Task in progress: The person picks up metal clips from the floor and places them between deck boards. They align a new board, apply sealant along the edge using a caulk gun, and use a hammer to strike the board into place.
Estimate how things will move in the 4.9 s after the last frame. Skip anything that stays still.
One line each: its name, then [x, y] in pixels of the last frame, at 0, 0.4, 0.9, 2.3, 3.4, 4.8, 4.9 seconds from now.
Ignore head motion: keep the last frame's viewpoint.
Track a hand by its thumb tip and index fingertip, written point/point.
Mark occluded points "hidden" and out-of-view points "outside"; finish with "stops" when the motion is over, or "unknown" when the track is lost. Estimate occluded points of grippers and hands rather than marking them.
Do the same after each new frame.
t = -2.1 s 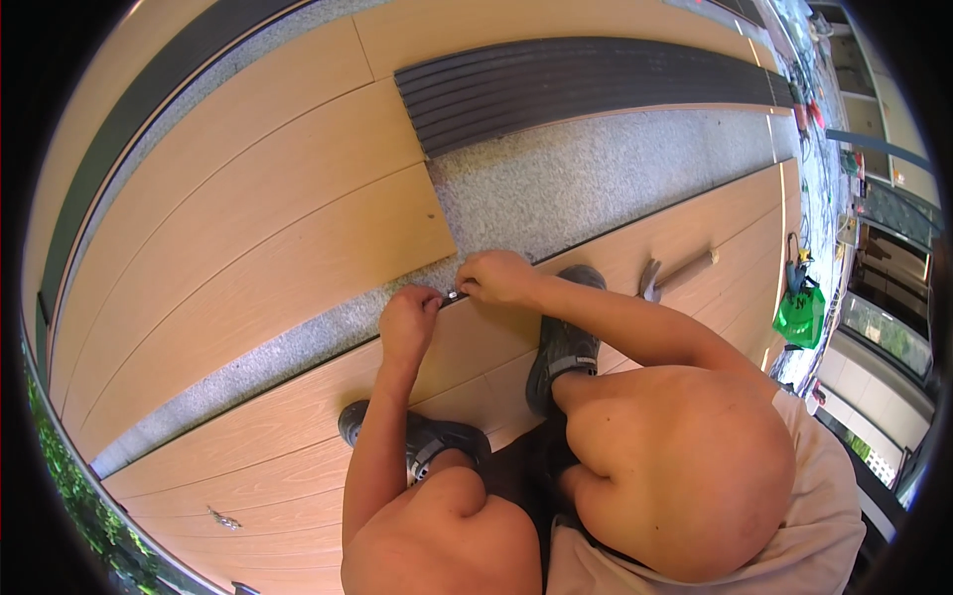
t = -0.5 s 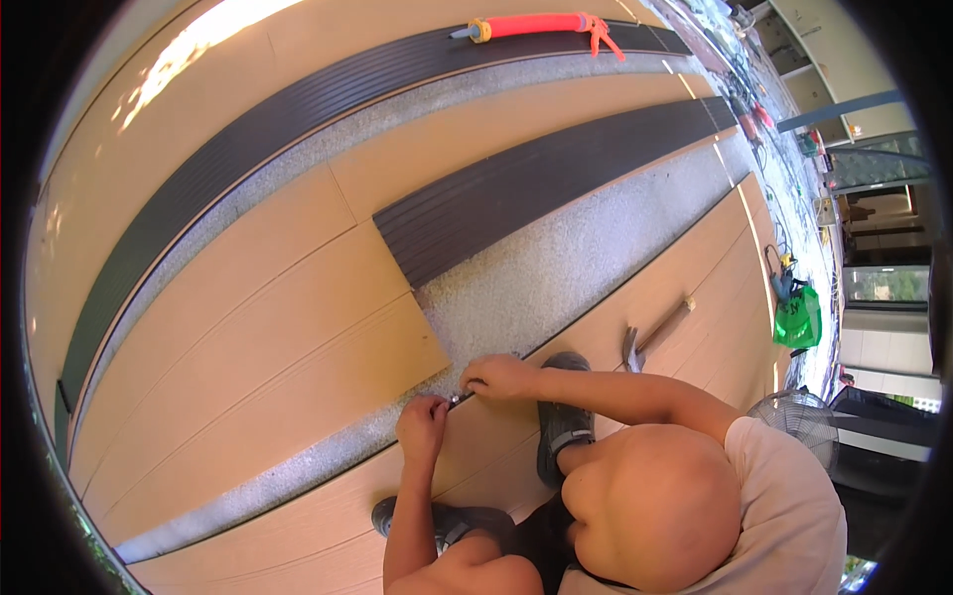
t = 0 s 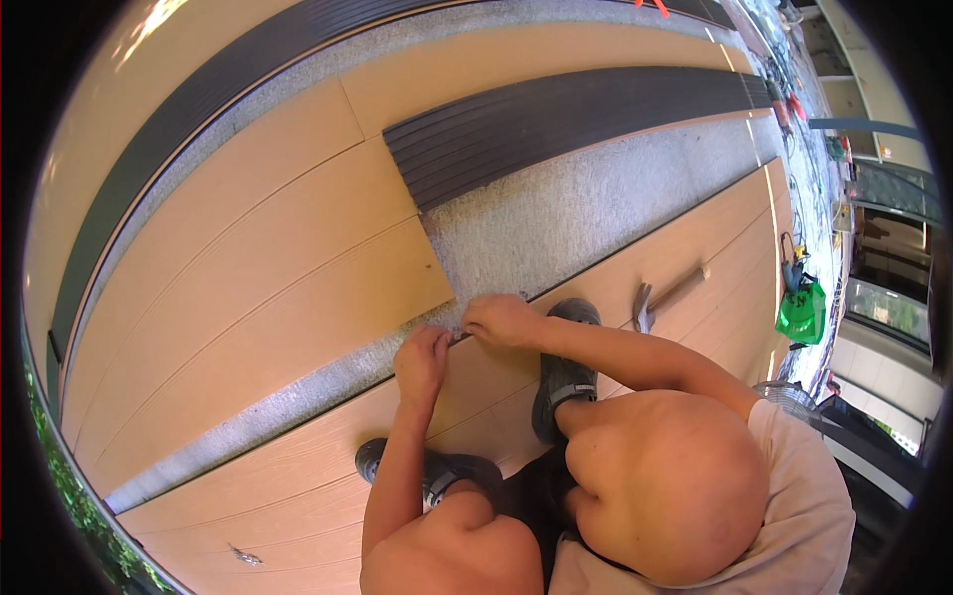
right hand: [473, 329]/[472, 328] [474, 325]/[472, 321] [477, 323]/[475, 319] [472, 315]/[470, 308] [483, 320]/[480, 318] stops

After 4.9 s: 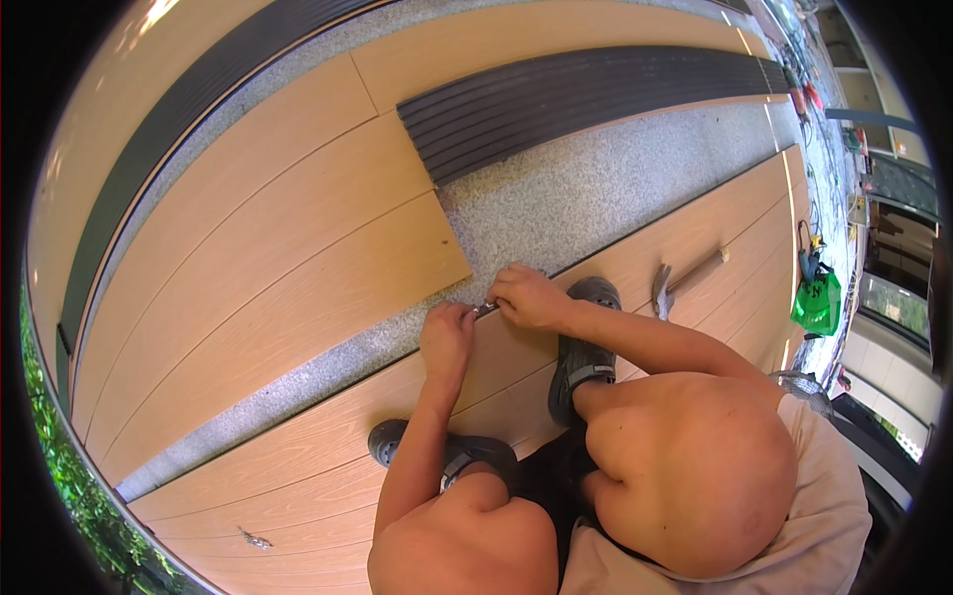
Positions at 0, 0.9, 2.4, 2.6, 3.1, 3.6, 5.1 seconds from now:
small metal deck clip: [488, 305] [485, 308] [362, 137] [372, 117] [384, 125] [398, 107] hidden
tan deck board with dark ribbed underside: [290, 315] [290, 315] [290, 315] [290, 315] [290, 315] [290, 315] [187, 438]
left hand: [472, 316]/[467, 315] [477, 314]/[471, 313] [357, 143]/[348, 149] [366, 121]/[359, 130] [383, 134]/[372, 134] [403, 118]/[388, 119] [247, 383]/[268, 379]
right hand: [501, 301]/[496, 301] [501, 301]/[493, 300] [592, 153]/[584, 145] [601, 60]/[594, 52] unknown

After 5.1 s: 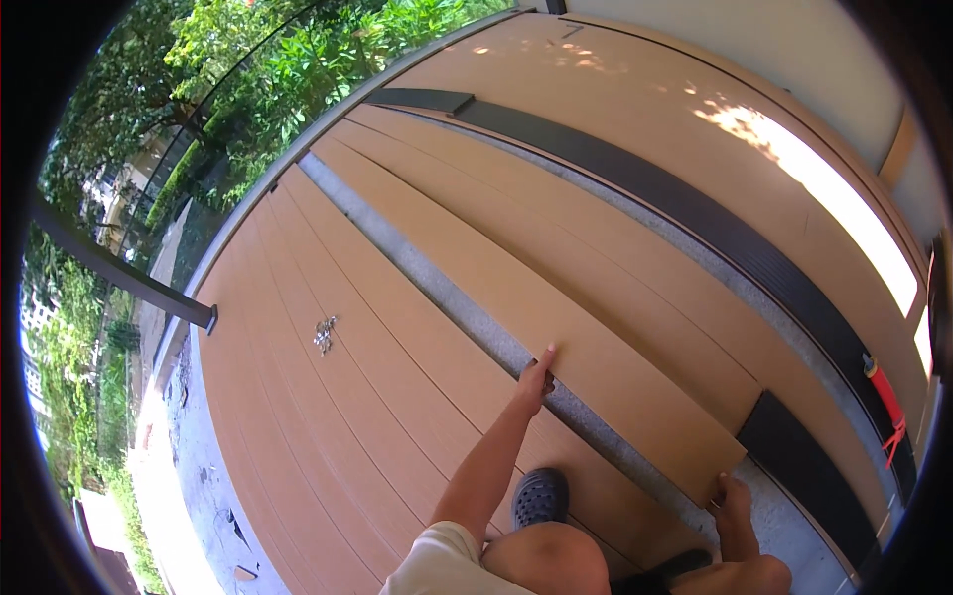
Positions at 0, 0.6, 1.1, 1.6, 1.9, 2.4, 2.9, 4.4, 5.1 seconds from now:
tan deck board with dark ribbed underside: [514, 297] [497, 322] [505, 313] [500, 314] [492, 310] [491, 324] [487, 319] [532, 367] [547, 359]
left hand: [549, 348]/[552, 366] [555, 386]/[558, 393] [545, 362]/[550, 366] [538, 363]/[544, 367] [522, 358]/[526, 363] [528, 377]/[520, 396] [525, 380]/[518, 391] [509, 369]/[497, 384] [592, 441]/[597, 441]
right hand: [724, 473]/[721, 477] [715, 506]/[709, 516] [724, 476]/[717, 487] [719, 477]/[715, 487] [699, 473]/[697, 483] [693, 472]/[689, 481] [685, 472]/[683, 482] [669, 470]/[665, 486] [687, 468]/[678, 476]

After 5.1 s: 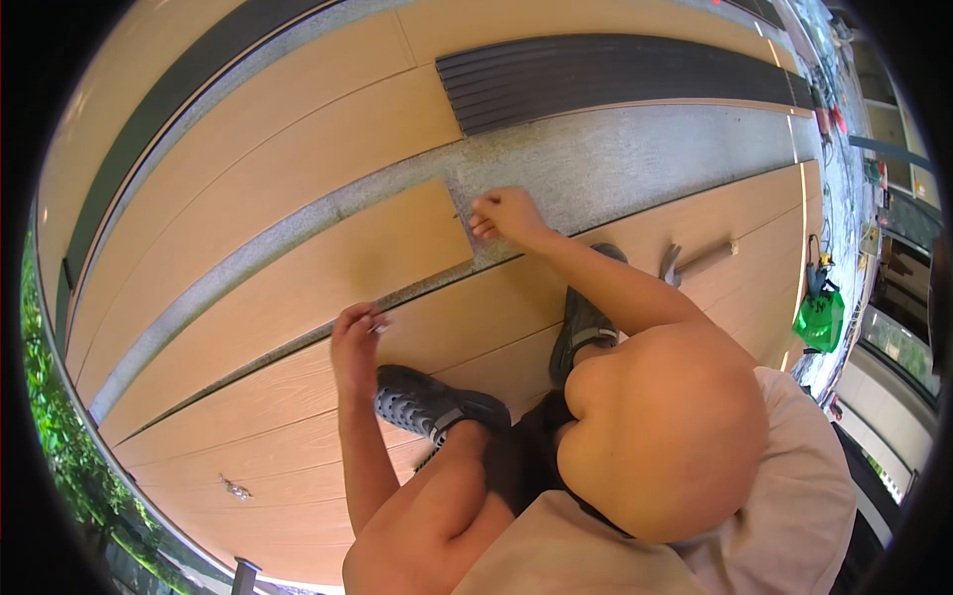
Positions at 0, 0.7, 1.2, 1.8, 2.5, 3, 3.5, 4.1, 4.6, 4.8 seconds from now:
small metal deck clip: [378, 326] [465, 282] [476, 266] [469, 263] [468, 264] [469, 265] [470, 264] [479, 263] stops
left hand: [358, 318]/[363, 309] [457, 283]/[458, 272] [463, 282]/[458, 274] [444, 286]/[444, 266] [439, 294]/[442, 269] [460, 297]/[462, 273] [459, 299]/[463, 272] [463, 297]/[467, 278] [464, 298]/[467, 278] [473, 296]/[476, 274]
right hand: [467, 206]/[473, 219] [476, 284]/[480, 296] [491, 263]/[491, 275] [482, 258]/[482, 273] [478, 256]/[478, 276] [480, 256]/[478, 272] [478, 256]/[478, 270] [499, 249]/[502, 247] [501, 257]/[504, 252] [495, 259]/[499, 255]

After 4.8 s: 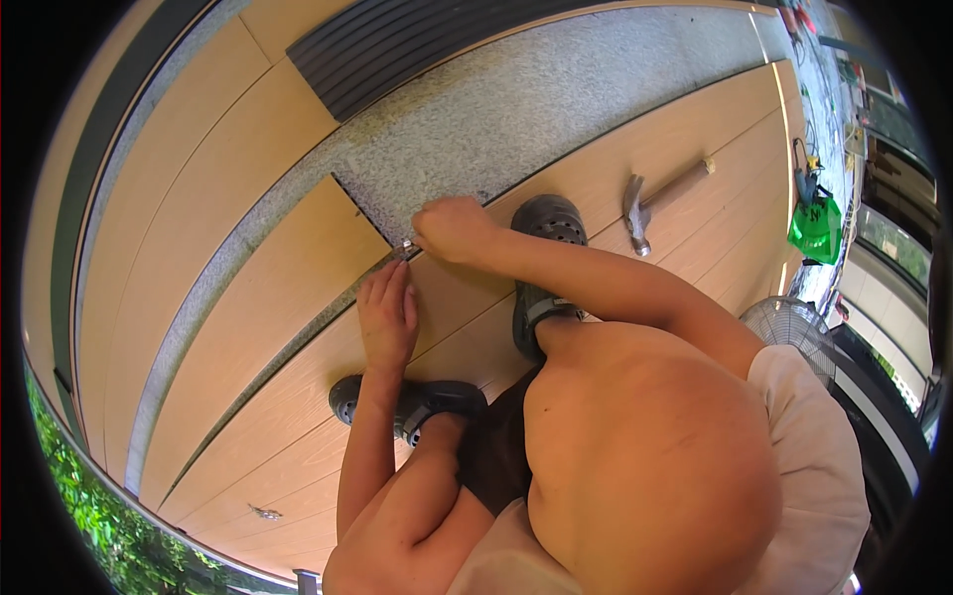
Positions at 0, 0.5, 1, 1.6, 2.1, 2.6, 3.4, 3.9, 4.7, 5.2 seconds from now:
small metal deck clip: [408, 242] [397, 251] [397, 251] [397, 256] [406, 247] [418, 227] [409, 210] hidden hidden hidden
tan deck board with dark ribbed underside: [243, 303] [243, 303] [243, 303] [243, 303] [243, 303] [225, 354] [214, 368] [201, 369] [168, 370] [158, 364]
left hand: [407, 289]/[404, 266] [403, 292]/[396, 267] [401, 293]/[394, 268] [394, 298]/[387, 272] [398, 287]/[393, 261] [364, 282]/[343, 245] [271, 335]/[267, 348] [259, 324]/[273, 328] [195, 296]/[209, 317] [171, 248]/[174, 308]
right hand: [424, 241]/[429, 234] [410, 246]/[414, 240] [404, 246]/[410, 239] [413, 249]/[415, 246] [420, 244]/[419, 242] [429, 223]/[430, 219] [374, 199]/[389, 194] [380, 175]/[400, 178] [387, 80]/[413, 85] [369, 86]/[359, 65]

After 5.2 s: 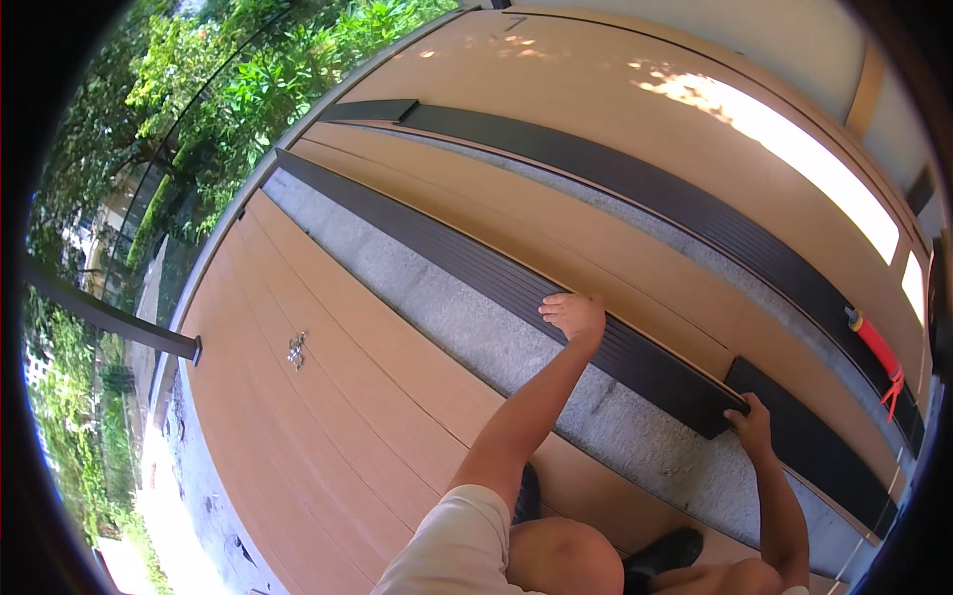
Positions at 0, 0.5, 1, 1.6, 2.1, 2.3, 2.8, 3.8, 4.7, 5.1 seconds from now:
tan deck board with dark ribbed underside: [499, 280] [539, 289] [579, 314] [705, 398] stops
red-orange caulk gun: [879, 348] [879, 348] [879, 348] [879, 348] [881, 347] [875, 346] [901, 385] [736, 557] [748, 519] [739, 515]
left hand: [591, 292]/[540, 295] [609, 313]/[576, 289] [585, 319]/[565, 288] [746, 347]/[750, 333] [750, 331]/[747, 327] [743, 332]/[741, 329] [743, 326]/[742, 323] [723, 523]/[719, 529] [676, 492]/[695, 500] [662, 489]/[684, 494]
right hand: [728, 414]/[737, 401] [735, 399]/[737, 395] [758, 394]/[758, 394] [820, 418]/[818, 417] [867, 354]/[878, 340] [862, 343]/[866, 329] [879, 388]/[885, 375] [719, 578]/[736, 557] [690, 584]/[703, 574] [748, 585]/[752, 579]

